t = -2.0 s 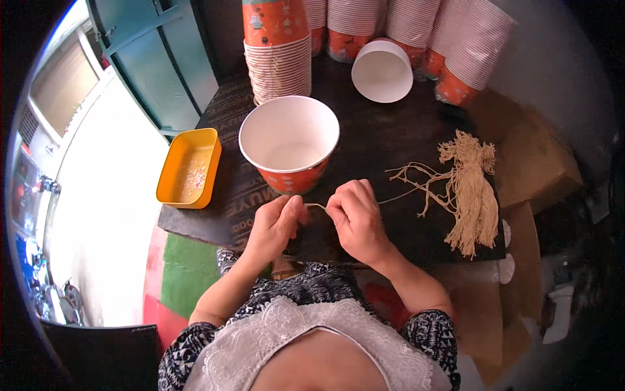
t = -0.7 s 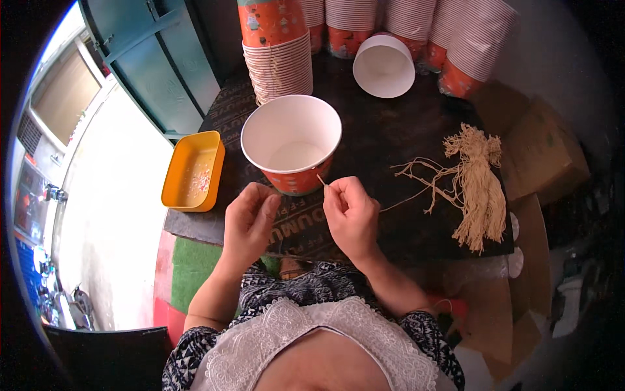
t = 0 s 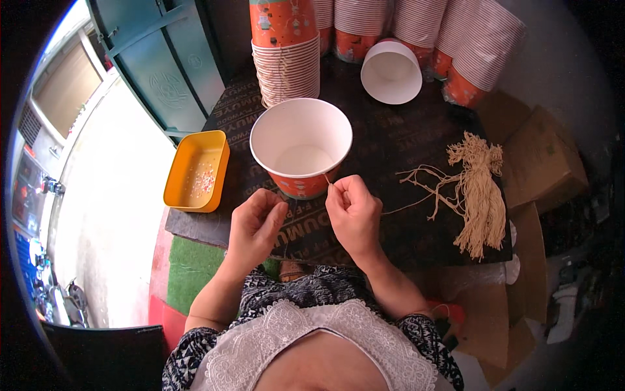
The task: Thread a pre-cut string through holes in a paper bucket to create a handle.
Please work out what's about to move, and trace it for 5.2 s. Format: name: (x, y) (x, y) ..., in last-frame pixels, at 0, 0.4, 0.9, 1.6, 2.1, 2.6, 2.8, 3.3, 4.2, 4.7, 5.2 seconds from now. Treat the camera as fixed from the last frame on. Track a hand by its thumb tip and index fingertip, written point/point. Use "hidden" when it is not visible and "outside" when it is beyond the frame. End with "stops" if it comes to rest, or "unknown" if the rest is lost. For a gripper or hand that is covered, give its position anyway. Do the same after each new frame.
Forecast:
orange paper bucket: (301, 150) (301, 150) (300, 146) (308, 141) (305, 137) (314, 127) (320, 126) (311, 126) (301, 126) (305, 126) (306, 125)
beige pre-cut string: (384, 213) (382, 208) (378, 205) (401, 197) (398, 195) (403, 197) (404, 197) (404, 194) (403, 192) (393, 192) (391, 183)
left hand: (284, 205)/(280, 211) (279, 176)/(279, 173) (315, 166)/(322, 160) (323, 177)/(318, 174) (321, 177)/(319, 175) (336, 158)/(331, 162) (338, 161)/(334, 162) (327, 164)/(327, 162) (326, 151)/(327, 159) (330, 158)/(331, 159) (333, 157)/(333, 158)
right hand: (329, 189)/(338, 192) (329, 180)/(337, 184) (327, 175)/(331, 177) (333, 182)/(343, 181) (338, 176)/(338, 173) (350, 162)/(347, 155) (346, 161)/(345, 157) (340, 164)/(338, 160) (343, 160)/(348, 159) (335, 162)/(338, 165) (337, 151)/(336, 147)

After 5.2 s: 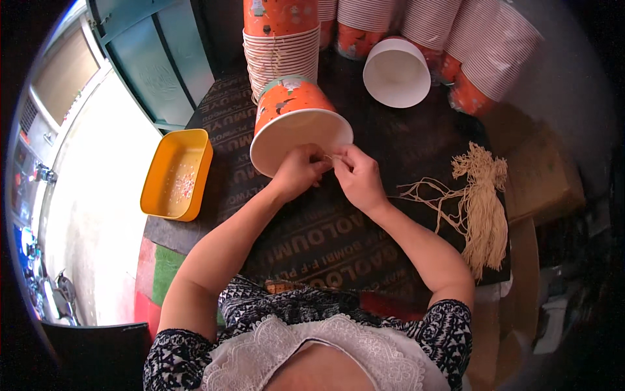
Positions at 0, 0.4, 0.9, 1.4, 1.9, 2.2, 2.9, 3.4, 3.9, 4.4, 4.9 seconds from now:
beige pre-cut string: (390, 196) (366, 178) (370, 178) (370, 179) (372, 179) (363, 174) (387, 194) (389, 190) (386, 189) stops
right hand: (331, 159)/(330, 154) (303, 249)/(286, 240) outside outside unknown

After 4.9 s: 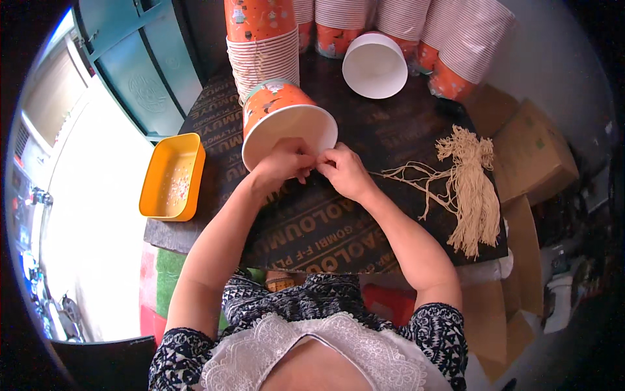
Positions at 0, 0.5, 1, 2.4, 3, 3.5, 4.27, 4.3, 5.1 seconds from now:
orange paper bucket: (286, 126) (284, 128) (285, 124) (291, 123) (295, 122) (281, 123) (278, 132) stops
beige pre-cut string: (371, 173) (373, 173) (371, 170) (276, 226) (276, 225) (277, 222) (279, 214) stops
left hand: (317, 159)/(312, 160) (316, 163)/(311, 162) (309, 154)/(310, 149) (317, 157)/(314, 151) (314, 158)/(313, 155) (302, 152)/(300, 149) (312, 158)/(309, 159) stops
right hand: (319, 165)/(319, 161) (324, 159)/(320, 153) (323, 156)/(319, 151) (326, 154)/(323, 151) (326, 157)/(326, 154) (325, 164)/(322, 158) (332, 167)/(316, 155) (331, 168)/(316, 156) (320, 158)/(319, 151)

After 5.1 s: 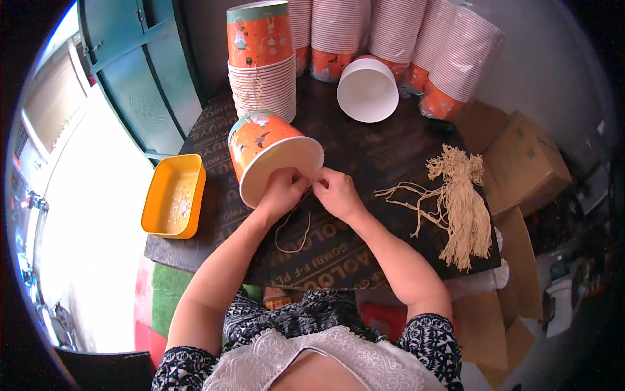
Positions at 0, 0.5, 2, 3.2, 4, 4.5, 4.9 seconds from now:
beige pre-cut string: (277, 232) (306, 212) (362, 174) stops
right hand: (317, 181)/(316, 173) (330, 182)/(324, 176) (315, 183)/(318, 172) (312, 178)/(313, 176) stops

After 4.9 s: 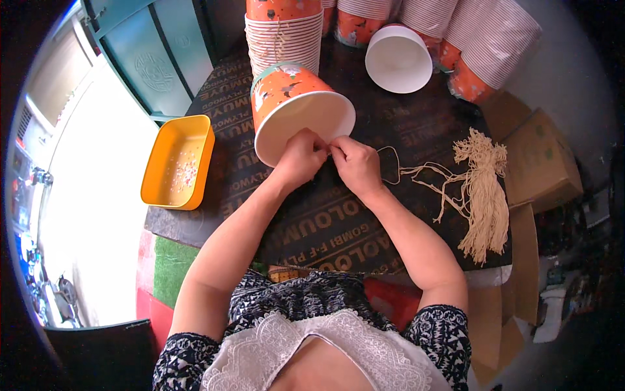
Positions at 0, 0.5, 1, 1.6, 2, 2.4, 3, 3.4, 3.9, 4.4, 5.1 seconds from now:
orange paper bucket: (300, 114) (299, 114) (295, 112) (296, 113) (297, 112) (294, 113) (295, 111) (298, 114) (307, 121) (297, 152) (290, 145)
beige pre-cut string: (388, 147) (387, 148) (386, 147) (388, 148) (388, 149) (387, 147) (389, 146) (388, 147) (286, 209) (301, 215) (326, 224)
left hand: (324, 152)/(324, 151) (322, 151)/(322, 155) (322, 149)/(321, 153) (325, 155)/(324, 154) (322, 151)/(320, 154) (318, 149)/(316, 151) (316, 146)/(313, 153) (319, 152)/(317, 159) (294, 164)/(287, 160) (278, 166)/(282, 113) (261, 179)/(270, 190)
right hand: (333, 147)/(336, 146) (333, 152)/(334, 149) (332, 152)/(332, 150) (331, 150)/(330, 149) (329, 150)/(330, 148) (333, 150)/(334, 148) (338, 155)/(334, 154) (335, 138)/(341, 142) (365, 120)/(366, 116) (345, 140)/(348, 114) (343, 260)/(340, 257)

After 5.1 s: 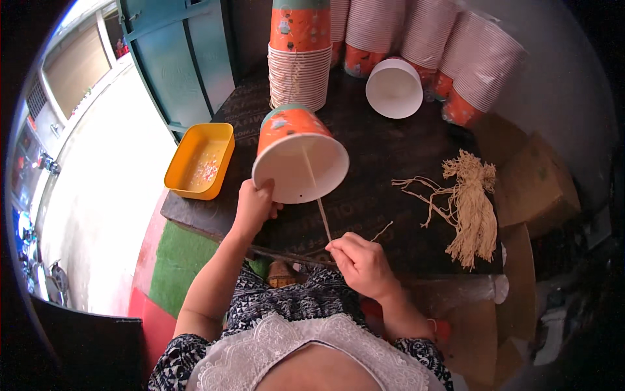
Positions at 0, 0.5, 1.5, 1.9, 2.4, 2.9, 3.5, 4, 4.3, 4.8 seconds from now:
orange paper bucket: (298, 154) (236, 143) (256, 176) (258, 176) (266, 177) (244, 171) (245, 172) (247, 171) (261, 176) (267, 179)
beige pre-cut string: (323, 217) (320, 216) (296, 265) (286, 264) (284, 270) (282, 259) (276, 247) (277, 249) (283, 251) (282, 254)
left hand: (271, 181)/(278, 192) (253, 176)/(272, 173) (267, 215)/(281, 224) (270, 216)/(283, 225) (274, 220)/(289, 225) (259, 219)/(281, 223) (256, 221)/(272, 227) (258, 219)/(272, 224) (266, 222)/(285, 229) (273, 226)/(290, 236)
right hand: (336, 249)/(334, 246) (354, 233)/(349, 228) (347, 210)/(341, 199) (329, 219)/(325, 217) (314, 227)/(317, 221) (311, 233)/(315, 221) (304, 238)/(306, 232) (311, 239)/(313, 238) (311, 235)/(315, 236) (306, 235)/(309, 240)

